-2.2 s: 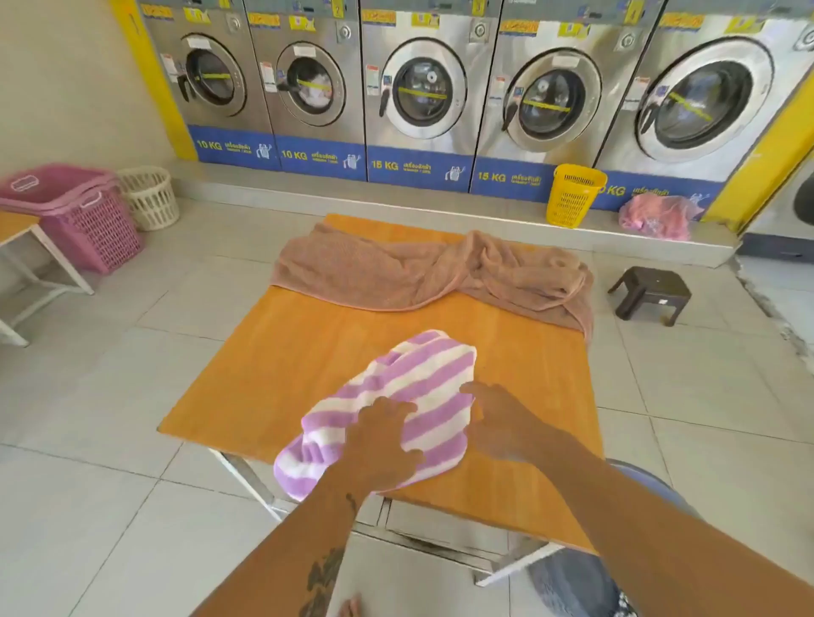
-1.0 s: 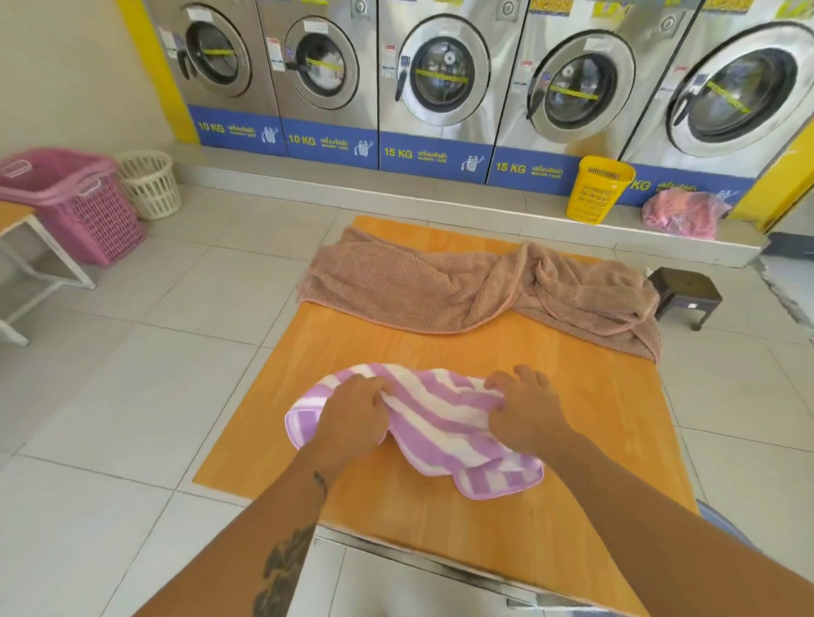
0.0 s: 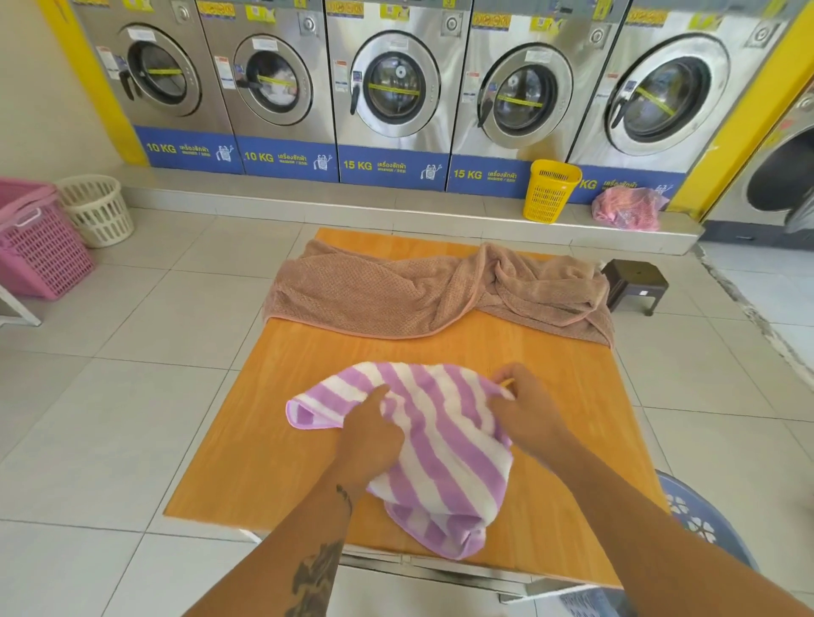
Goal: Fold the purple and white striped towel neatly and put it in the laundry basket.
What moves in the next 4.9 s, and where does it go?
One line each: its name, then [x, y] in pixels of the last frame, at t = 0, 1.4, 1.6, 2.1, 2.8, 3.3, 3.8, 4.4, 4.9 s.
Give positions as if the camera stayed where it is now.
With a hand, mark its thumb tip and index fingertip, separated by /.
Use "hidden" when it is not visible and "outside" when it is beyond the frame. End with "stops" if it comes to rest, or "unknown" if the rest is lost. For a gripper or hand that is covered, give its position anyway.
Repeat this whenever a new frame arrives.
purple and white striped towel: [432, 445] [436, 373] [437, 378] [427, 351] [485, 347] [536, 247] [478, 444] [456, 432] [460, 438]
left hand: [384, 425]/[385, 383] [404, 265]/[419, 270] [405, 274]/[420, 279] [405, 217]/[415, 224] [377, 220]/[388, 221] [411, 140]/[415, 156] [345, 459]/[355, 463] [338, 432]/[345, 398] [414, 356]/[421, 342]
right hand: [499, 399]/[491, 387] [597, 332]/[561, 325] [524, 408]/[511, 378] [477, 404]/[484, 364] [640, 270]/[614, 263] [719, 180]/[727, 206] [546, 539]/[527, 538] [496, 495]/[492, 501] [554, 413]/[549, 397]

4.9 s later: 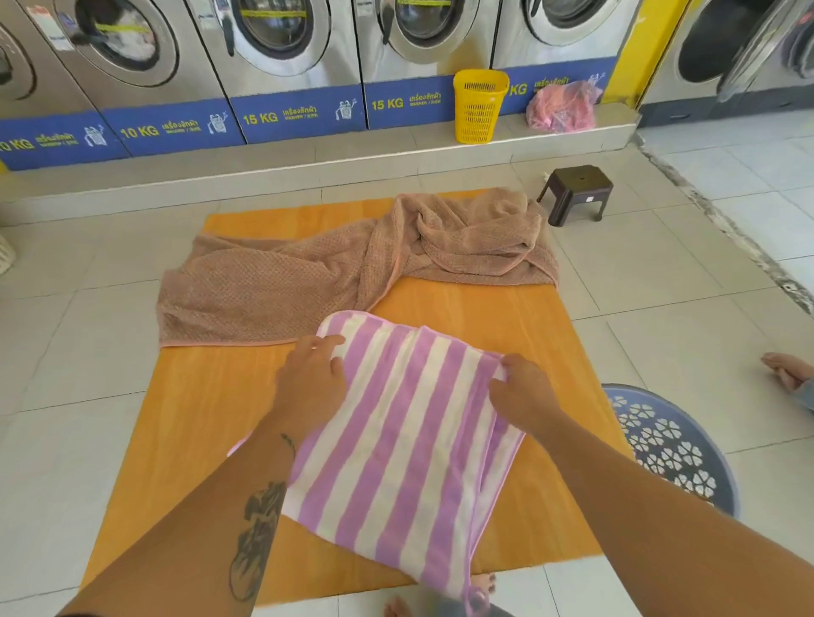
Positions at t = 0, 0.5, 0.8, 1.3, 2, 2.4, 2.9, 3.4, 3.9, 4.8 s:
purple and white striped towel: [401, 445] [410, 443] [406, 447] [432, 450] [447, 392] [434, 384] [450, 355] [444, 364] [385, 424] [396, 436]
left hand: [333, 360]/[341, 338] [345, 366]/[349, 326] [377, 350]/[369, 333] [407, 341]/[425, 306] [403, 328]/[406, 328] [413, 331]/[407, 332] [405, 270]/[411, 259] [330, 395]/[338, 382] [286, 412]/[282, 423] [406, 353]/[398, 358]
right hand: [501, 385]/[495, 366] [527, 407]/[518, 405] [534, 412]/[515, 405] [534, 402]/[544, 382] [521, 385]/[520, 349] [525, 342]/[522, 328] [539, 316]/[531, 300] [495, 470]/[508, 439] [480, 530]/[470, 524] [481, 361]/[487, 337]

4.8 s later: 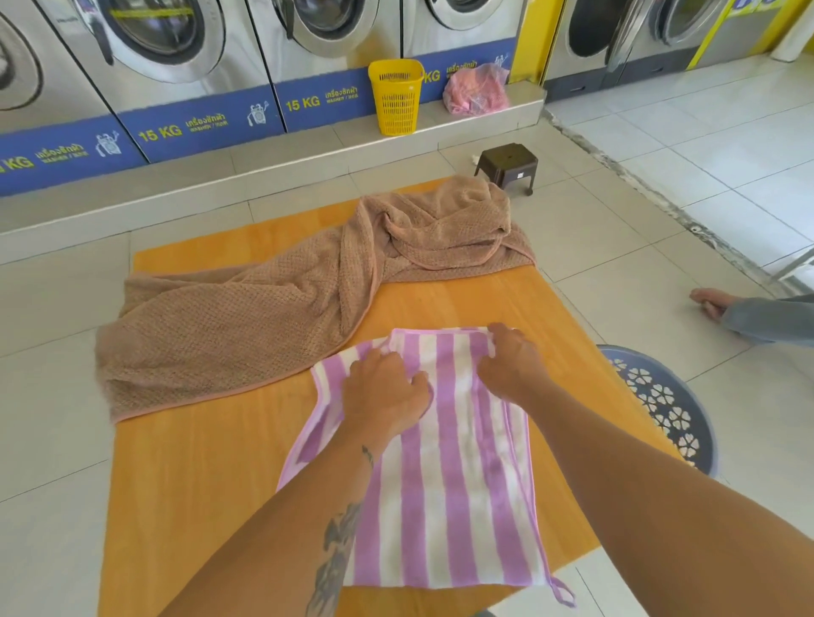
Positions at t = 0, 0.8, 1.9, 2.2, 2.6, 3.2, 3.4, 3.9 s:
purple and white striped towel: [426, 458] [440, 410] [436, 502] [443, 495] [447, 332] [416, 442] [409, 458] [408, 425]
left hand: [416, 367]/[406, 373] [364, 419]/[349, 361] [304, 457]/[312, 477] [309, 437]/[312, 459] [281, 198]/[317, 198] [298, 483]/[280, 501] [283, 499]/[281, 513] [294, 398]/[292, 419]
right hand: [491, 357]/[488, 331] [526, 411]/[527, 374] [561, 471]/[530, 485] [575, 452]/[552, 468] [656, 195]/[600, 196] [556, 503]/[531, 510] [525, 522]/[507, 529] [524, 409]/[509, 417]

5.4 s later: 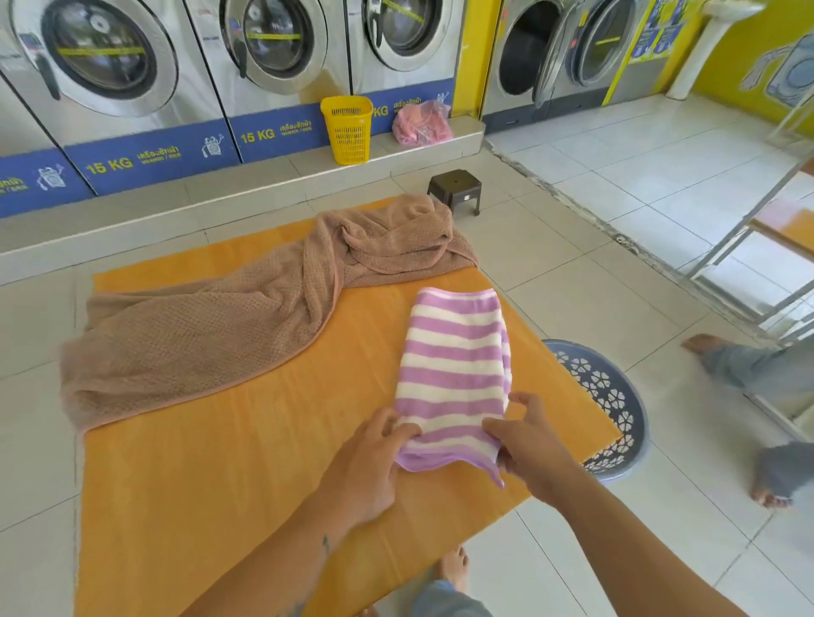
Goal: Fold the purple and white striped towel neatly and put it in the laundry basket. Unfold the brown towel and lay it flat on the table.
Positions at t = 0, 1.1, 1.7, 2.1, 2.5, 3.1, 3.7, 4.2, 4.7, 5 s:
purple and white striped towel: [454, 379] [411, 410] [414, 429] [417, 438] [419, 436] [633, 366] [595, 409] [543, 429] stops
left hand: [396, 456]/[421, 429] [357, 381]/[337, 358] [379, 423]/[360, 374] [362, 437]/[350, 387] [376, 431]/[377, 380] [605, 346]/[620, 322] [574, 392]/[579, 378] [536, 427]/[536, 411] [560, 385]/[560, 382] [594, 319]/[593, 315]
right hand: [494, 431]/[495, 404] [443, 373]/[447, 363] [460, 418]/[451, 386] [487, 415]/[482, 412] [451, 442]/[468, 381] [675, 382]/[663, 347] [632, 413]/[607, 398] [567, 433]/[555, 422] [600, 397]/[586, 381] [632, 341]/[611, 324]

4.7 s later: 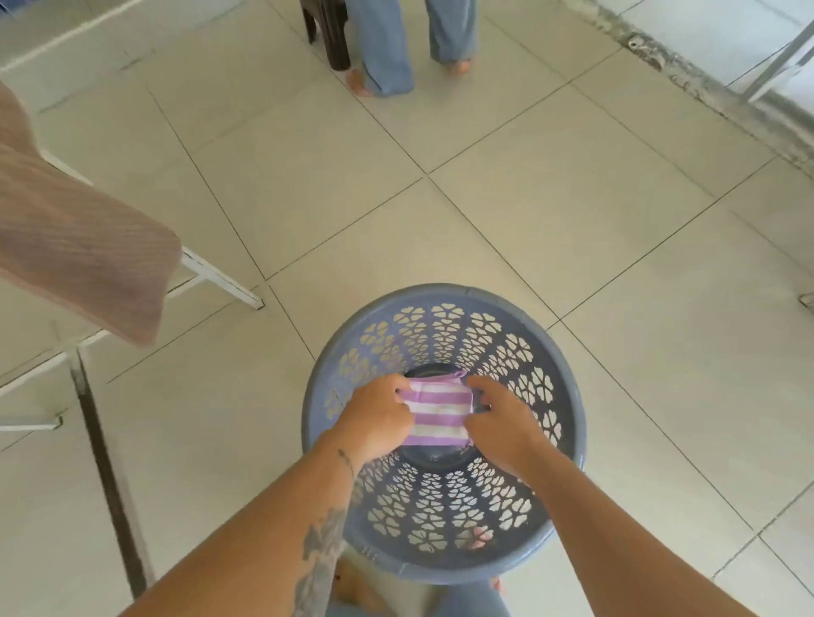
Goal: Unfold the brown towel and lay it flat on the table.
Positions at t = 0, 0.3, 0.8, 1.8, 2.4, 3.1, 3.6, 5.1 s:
brown towel: [70, 242] [70, 242] [70, 242] outside hidden hidden hidden outside
left hand: [397, 403]/[411, 384] [296, 344]/[333, 308] unknown
right hand: [477, 420]/[466, 376] [447, 396]/[412, 321] unknown

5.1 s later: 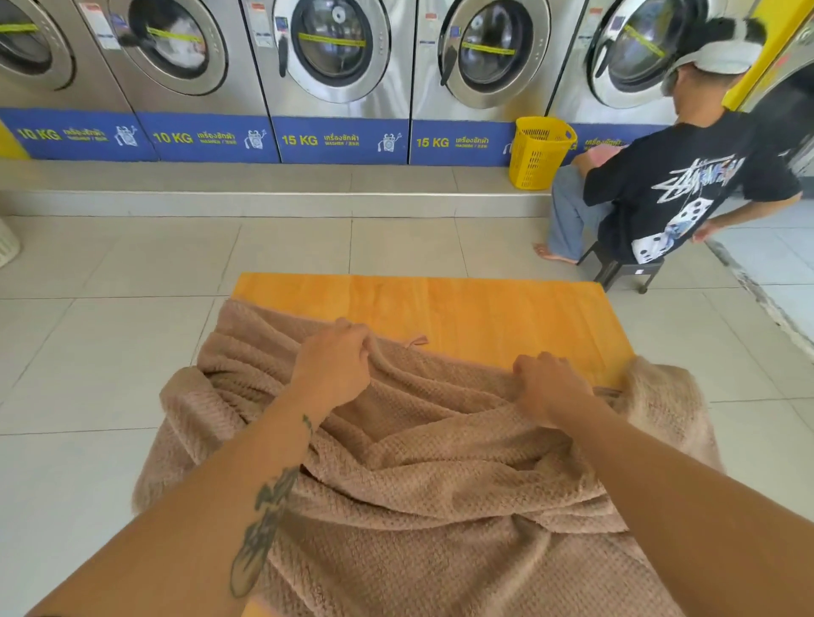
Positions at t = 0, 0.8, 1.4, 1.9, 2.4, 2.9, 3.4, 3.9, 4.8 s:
brown towel: [426, 471] [400, 428] [480, 432] [523, 430] [530, 406] [513, 394] [489, 431] [445, 505] [456, 592]
left hand: [360, 346]/[370, 338] [323, 324]/[333, 313] [543, 327]/[550, 323] [560, 359]/[569, 352] [583, 297]/[586, 301] [559, 337]/[562, 321] [529, 377]/[540, 373] outside outside
right hand: [528, 391]/[520, 376] [472, 339]/[484, 318] [606, 381]/[617, 368] [639, 364]/[634, 359] [663, 343]/[648, 344] [617, 350]/[608, 322] [636, 410]/[615, 378] outside/[628, 591] outside

